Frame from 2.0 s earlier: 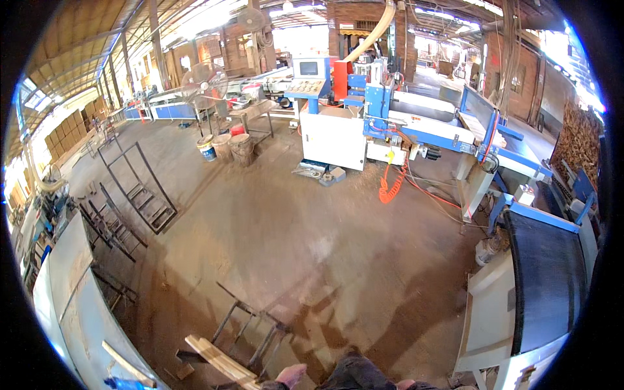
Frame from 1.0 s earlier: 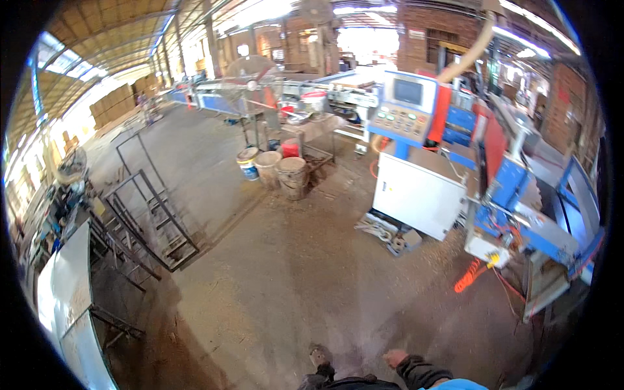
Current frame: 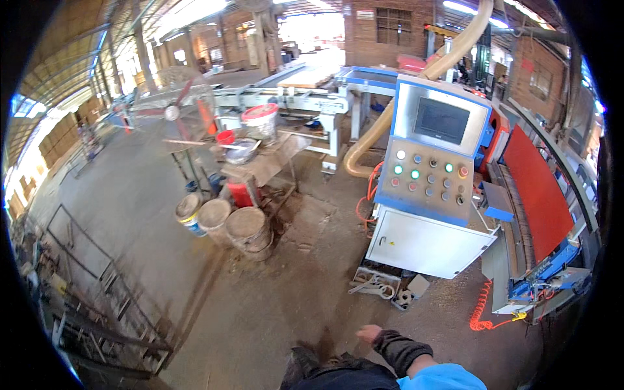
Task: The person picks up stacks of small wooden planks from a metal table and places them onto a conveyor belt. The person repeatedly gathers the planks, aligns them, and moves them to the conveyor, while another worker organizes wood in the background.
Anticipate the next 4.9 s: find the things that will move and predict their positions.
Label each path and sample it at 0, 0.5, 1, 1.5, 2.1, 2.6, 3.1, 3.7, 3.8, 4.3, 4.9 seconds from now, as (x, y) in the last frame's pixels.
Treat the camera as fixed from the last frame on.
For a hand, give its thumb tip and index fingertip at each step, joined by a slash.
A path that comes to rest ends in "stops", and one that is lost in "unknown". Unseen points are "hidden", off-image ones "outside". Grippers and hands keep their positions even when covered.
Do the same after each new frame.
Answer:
finger-jointed wooden plank: hidden hidden hidden hidden (276, 96) (276, 96) (275, 101) (268, 94) (263, 91) (280, 81) (314, 90)
left hand: (280, 377)/(281, 382) (250, 310)/(250, 314) (257, 254)/(257, 255) (282, 193)/(281, 196) (302, 119)/(302, 120) (268, 101)/(267, 102) (265, 100)/(267, 99) (260, 93)/(262, 92) (252, 90)/(254, 89) (267, 81)/(271, 75) (309, 83)/(312, 79)
right hand: (354, 339)/(351, 337) (335, 293)/(335, 294) (336, 256)/(336, 257) (331, 209)/(333, 211) (351, 185)/(351, 186) (349, 164)/(349, 166) (342, 161)/(343, 164) (331, 156)/(333, 159) (329, 156)/(331, 160) (315, 105)/(315, 105) (325, 97)/(327, 99)

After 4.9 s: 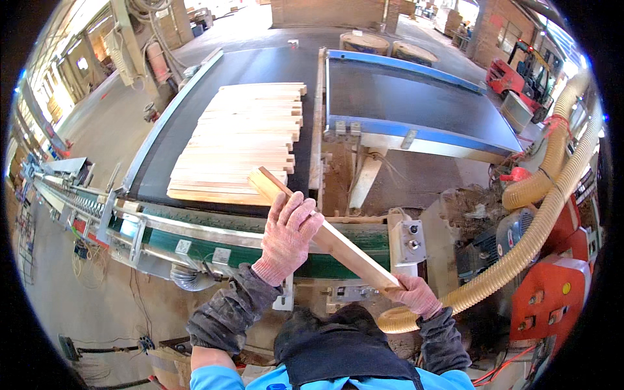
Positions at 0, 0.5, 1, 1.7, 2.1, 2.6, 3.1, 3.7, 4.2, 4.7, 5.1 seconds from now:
finger-jointed wooden plank: (324, 232) (370, 241) (403, 267) (449, 305) (451, 348) outside outside outside outside hidden hidden
left hand: (308, 232)/(318, 217) (368, 242)/(369, 228) (411, 265)/(412, 251) (449, 317)/(452, 307) (449, 358)/(456, 351) outside outside outside outside unknown
right hand: (387, 293)/(384, 280) (410, 311)/(407, 298) (426, 327)/(429, 313) (414, 366)/(418, 360) outside/(417, 385) outside outside outside outside unknown

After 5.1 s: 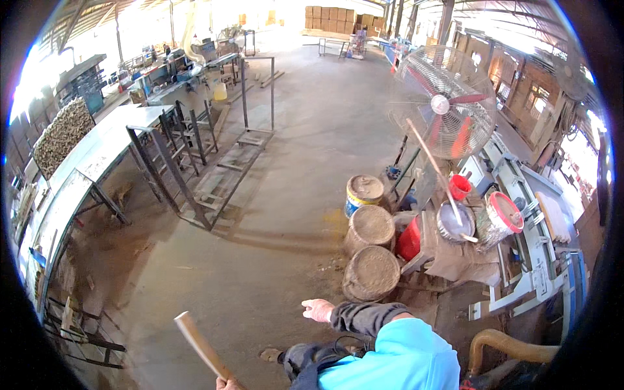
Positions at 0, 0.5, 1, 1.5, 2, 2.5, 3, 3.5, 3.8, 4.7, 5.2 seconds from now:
finger-jointed wooden plank: (207, 353) outside hidden hidden hidden hidden hidden hidden hidden hidden hidden
left hand: (234, 381)/(233, 379) outside unknown
right hand: (303, 315)/(301, 304) (165, 370)/(164, 362) unknown

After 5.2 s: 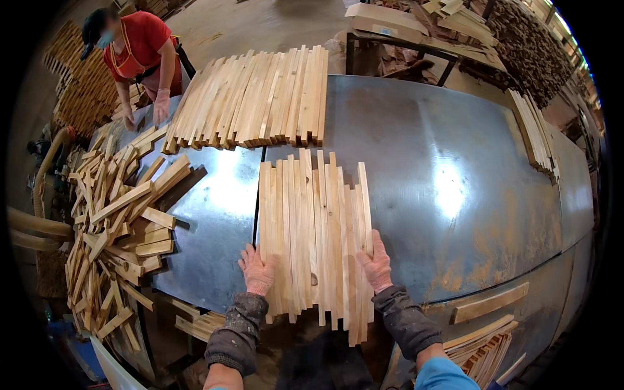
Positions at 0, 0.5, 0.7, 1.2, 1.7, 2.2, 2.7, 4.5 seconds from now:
bundle of wooden planks: (314, 239) (314, 248) (310, 272) (223, 350) outside outside outside hidden
left hand: (274, 256)/(257, 245) (285, 272)/(275, 260) (288, 287)/(278, 273) (229, 356)/(215, 341) outside outside outside unknown
right hand: (362, 251)/(377, 232) (362, 254)/(364, 241) (364, 268)/(364, 253) (280, 314)/(276, 292) outside outside outside unknown

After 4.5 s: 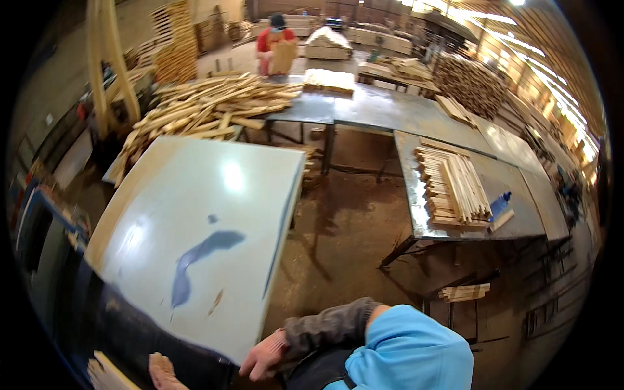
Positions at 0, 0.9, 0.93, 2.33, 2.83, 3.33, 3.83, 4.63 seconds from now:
bundle of wooden planks: (334, 82) (334, 82) (334, 82) (334, 82) (334, 82) (337, 83) (343, 87) (372, 115)
left hand: (159, 362)/(158, 356) (338, 180)/(340, 183) (342, 175)/(344, 178) (334, 116)/(332, 119) (320, 95)/(312, 95) (323, 95)/(316, 92) (329, 101)/(323, 97) (350, 135)/(343, 128)
right hand: (261, 378)/(264, 374) (391, 222)/(395, 224) (394, 220)/(399, 221) (371, 126)/(372, 125) (358, 101)/(363, 106) (354, 92)/(360, 95) (359, 98)/(363, 100) (391, 133)/(394, 138)

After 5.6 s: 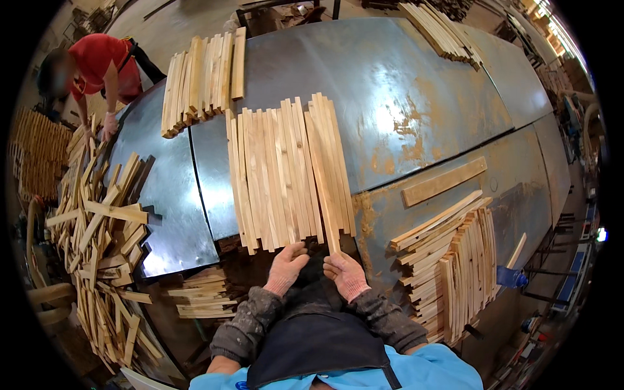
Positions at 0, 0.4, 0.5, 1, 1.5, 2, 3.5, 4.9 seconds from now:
bundle of wooden planks: (285, 175) (285, 175) (285, 175) (285, 175) (285, 175) (285, 175) (288, 168) outside
single wooden plank: (323, 185) (341, 190) (338, 189) (214, 212) (224, 335) (221, 317) hidden hidden
left hand: (307, 257)/(303, 244) (348, 211)/(340, 208) (351, 202)/(344, 198) (254, 273)/(232, 251) (234, 331)/(231, 330) (237, 314)/(234, 313) (254, 186)/(244, 180) outside
right hand: (334, 255)/(330, 253) (330, 274)/(333, 256) (326, 274)/(327, 257) (324, 280)/(332, 265) (304, 279)/(313, 261) (294, 290)/(299, 281) (329, 164)/(337, 153) outside/(215, 386)

